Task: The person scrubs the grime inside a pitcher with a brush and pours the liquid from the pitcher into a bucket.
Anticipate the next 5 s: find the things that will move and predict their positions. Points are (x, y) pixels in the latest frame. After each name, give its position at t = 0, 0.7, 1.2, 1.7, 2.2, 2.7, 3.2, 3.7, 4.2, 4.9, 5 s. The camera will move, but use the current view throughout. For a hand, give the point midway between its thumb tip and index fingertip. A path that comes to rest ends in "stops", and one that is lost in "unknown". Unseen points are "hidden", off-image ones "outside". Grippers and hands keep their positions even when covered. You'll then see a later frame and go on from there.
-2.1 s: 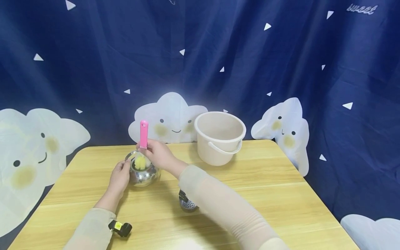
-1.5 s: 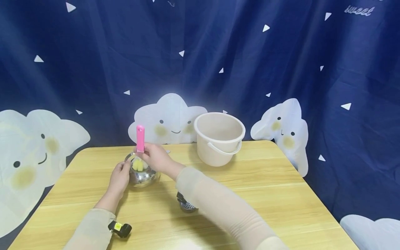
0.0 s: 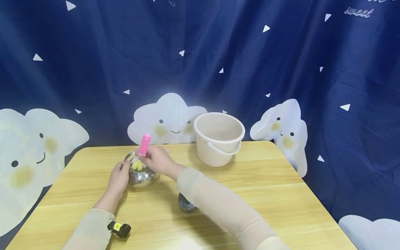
pink-handled brush with yellow sponge head: (142, 155) (138, 156) (135, 157) (133, 158) (133, 156) (134, 153) (135, 150) (136, 148) (139, 146) stops

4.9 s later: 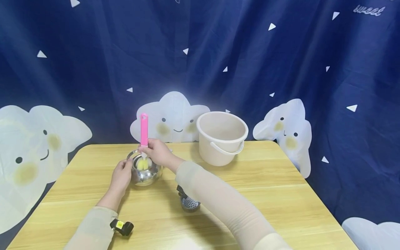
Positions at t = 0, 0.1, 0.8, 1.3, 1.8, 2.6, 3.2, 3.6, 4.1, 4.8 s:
pink-handled brush with yellow sponge head: (144, 144) (144, 145) (146, 144) (147, 145) (147, 146) (145, 148) (144, 149) (142, 151) stops

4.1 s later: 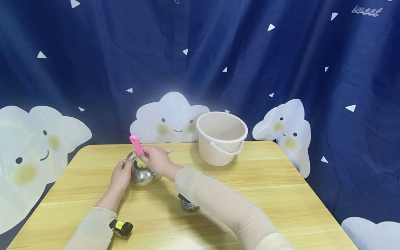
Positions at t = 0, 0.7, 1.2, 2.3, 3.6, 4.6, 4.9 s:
pink-handled brush with yellow sponge head: (139, 153) (139, 152) (140, 150) (143, 146) (147, 144) stops
right hand: (134, 156) (135, 156) (135, 154) (137, 151) (139, 148) stops

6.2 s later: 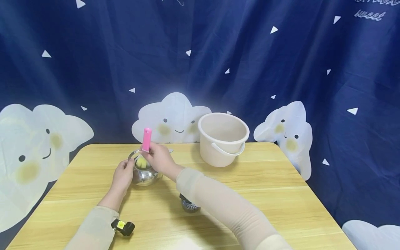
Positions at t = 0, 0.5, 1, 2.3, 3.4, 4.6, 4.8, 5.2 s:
pink-handled brush with yellow sponge head: (146, 150) (142, 153) (139, 154) (135, 157) (139, 148) (149, 145) stops
right hand: (138, 151) (137, 155) (135, 158) (130, 161) (133, 152) (141, 147) stops

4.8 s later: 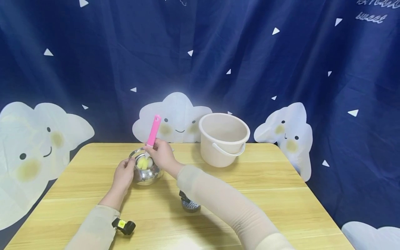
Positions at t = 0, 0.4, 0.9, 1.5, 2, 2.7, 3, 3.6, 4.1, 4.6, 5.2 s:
pink-handled brush with yellow sponge head: (150, 144) (151, 145) (153, 144) (154, 143) (157, 142) (158, 143) (159, 141) (162, 139) (165, 137) (173, 137) (188, 139)
right hand: (143, 147) (144, 147) (146, 146) (147, 144) (150, 143) (151, 142) (152, 141) (154, 138) (157, 136) (165, 137) (180, 138)

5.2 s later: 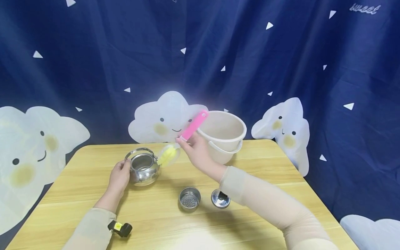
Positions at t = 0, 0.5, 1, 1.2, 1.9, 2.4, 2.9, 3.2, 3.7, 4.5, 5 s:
pink-handled brush with yellow sponge head: (182, 138) (196, 141) (210, 144) (216, 145) (234, 148) (248, 150) (259, 148) (264, 145) (269, 142) (265, 146) (262, 151)
right hand: (175, 137) (189, 140) (203, 143) (209, 145) (227, 149) (243, 149) (254, 147) (258, 145) (263, 142) (261, 145) (257, 150)

